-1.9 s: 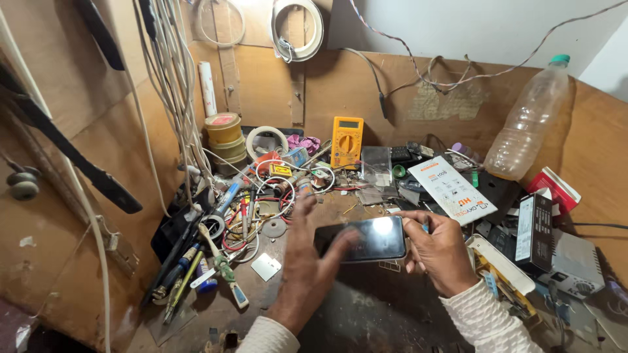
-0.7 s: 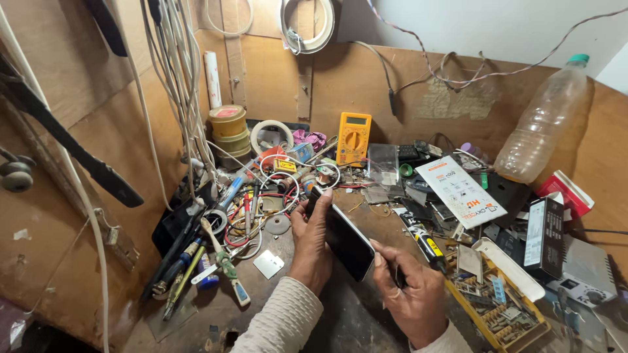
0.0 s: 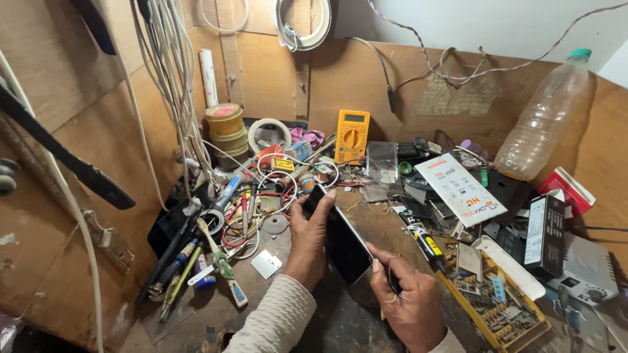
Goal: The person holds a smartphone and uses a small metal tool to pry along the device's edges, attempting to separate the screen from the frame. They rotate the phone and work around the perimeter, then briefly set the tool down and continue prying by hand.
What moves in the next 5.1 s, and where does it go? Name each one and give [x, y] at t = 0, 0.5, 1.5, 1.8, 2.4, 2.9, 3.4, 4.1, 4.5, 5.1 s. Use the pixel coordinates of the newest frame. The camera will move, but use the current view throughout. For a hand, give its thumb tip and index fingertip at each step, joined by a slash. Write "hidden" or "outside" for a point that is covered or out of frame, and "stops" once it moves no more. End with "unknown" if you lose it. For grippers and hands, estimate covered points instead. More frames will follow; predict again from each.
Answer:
metal pry tool with blue and yellow label: [394, 280] [393, 276] [371, 236] [367, 227] [360, 206] [358, 202] hidden hidden hidden [404, 225]
left hand: [328, 196]/[315, 194] [332, 199]/[319, 195] [316, 202]/[321, 198] [320, 201]/[324, 198] [324, 203]/[324, 196] [322, 202]/[324, 198] [325, 201]/[328, 196] [327, 201]/[332, 198] [326, 198]/[332, 196] [348, 214]/[332, 196]
right hand: [374, 266]/[370, 247] [375, 261]/[368, 250] [348, 227]/[345, 219] [344, 222]/[346, 218] [340, 209]/[333, 205] [337, 205]/[335, 207] [342, 211]/[334, 206] [336, 192]/[333, 189] [336, 186]/[335, 190] [390, 236]/[405, 217]

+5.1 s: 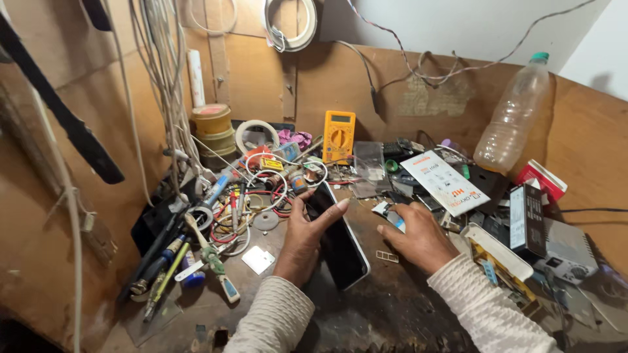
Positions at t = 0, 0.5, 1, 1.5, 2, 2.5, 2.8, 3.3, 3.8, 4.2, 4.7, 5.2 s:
black smartphone: [338, 238] [337, 238] [337, 238] [338, 238] [340, 245] [341, 245] [340, 245] [336, 240] [333, 242] [342, 243] [354, 239] [340, 234]
metal pry tool with blue and yellow label: [394, 220] [408, 243] stops
left hand: [340, 205]/[323, 191] [341, 207]/[321, 190] [341, 207]/[319, 191] [342, 208]/[318, 194] [359, 227]/[285, 204] [361, 236]/[326, 211] [357, 238]/[328, 208] [348, 232]/[330, 204] [348, 230]/[331, 202] [357, 234]/[339, 208] [305, 205]/[328, 211] [333, 230]/[341, 223]
right hand: [381, 231]/[394, 213] [386, 237]/[387, 227] [373, 265]/[367, 247] [374, 266]/[379, 222] [376, 265]/[392, 226] [371, 268]/[392, 224] [371, 270]/[393, 221] [371, 266]/[360, 241] [362, 267]/[357, 236] [347, 285]/[354, 245] [382, 270]/[363, 253] [384, 261]/[364, 248]

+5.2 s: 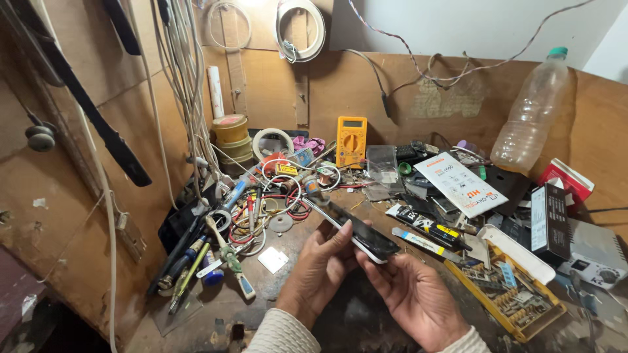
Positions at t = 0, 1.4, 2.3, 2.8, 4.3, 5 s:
left hand: [345, 225]/[354, 218] [348, 224]/[356, 227] [349, 222]/[355, 226] [357, 228]/[348, 206] [367, 236]/[334, 205] [365, 236]/[345, 205]
right hand: [396, 256]/[377, 244] [408, 253]/[403, 244] [391, 260]/[390, 240] [389, 271]/[382, 236] [360, 215]/[356, 214] [355, 211]/[350, 210]

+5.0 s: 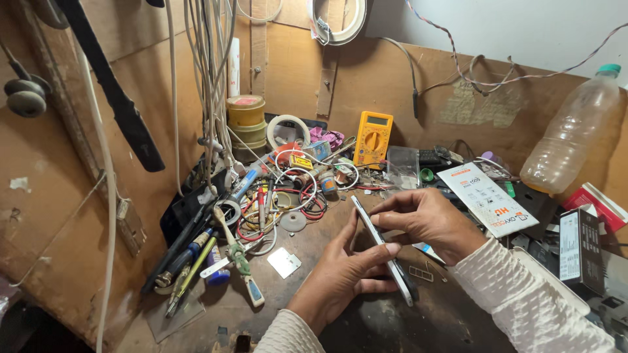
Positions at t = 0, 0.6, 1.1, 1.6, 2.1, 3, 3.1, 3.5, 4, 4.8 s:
left hand: [391, 250]/[365, 210] [390, 252]/[359, 208] [391, 252]/[380, 217] [388, 251]/[381, 220] [380, 240]/[366, 213] [381, 244]/[364, 211] [382, 246]/[364, 210] [379, 237]/[359, 204] [383, 241]/[344, 206] [386, 249]/[345, 206]
right hand: [379, 219]/[372, 217] [385, 228]/[375, 223] [378, 225]/[370, 218] [371, 214]/[365, 213] [397, 247]/[386, 244] [402, 267]/[389, 249] [404, 268]/[394, 250] [403, 264]/[389, 247] [407, 266]/[394, 251] [412, 271]/[390, 253]

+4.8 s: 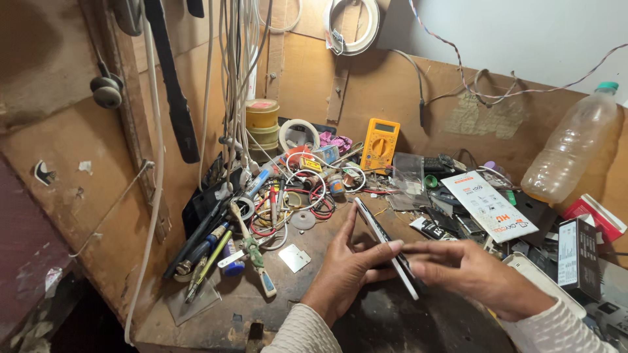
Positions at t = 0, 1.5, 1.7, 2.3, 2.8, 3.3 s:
left hand: [393, 247]/[354, 207] [397, 251]/[368, 210] [395, 251]/[367, 212] [397, 252]/[371, 213] [395, 251]/[364, 209] [382, 236]/[346, 204]
right hand: [417, 269]/[396, 252] [376, 207]/[364, 200] [374, 207]/[363, 202] [376, 203]/[367, 200] [390, 200]/[375, 196] [413, 276]/[401, 257]

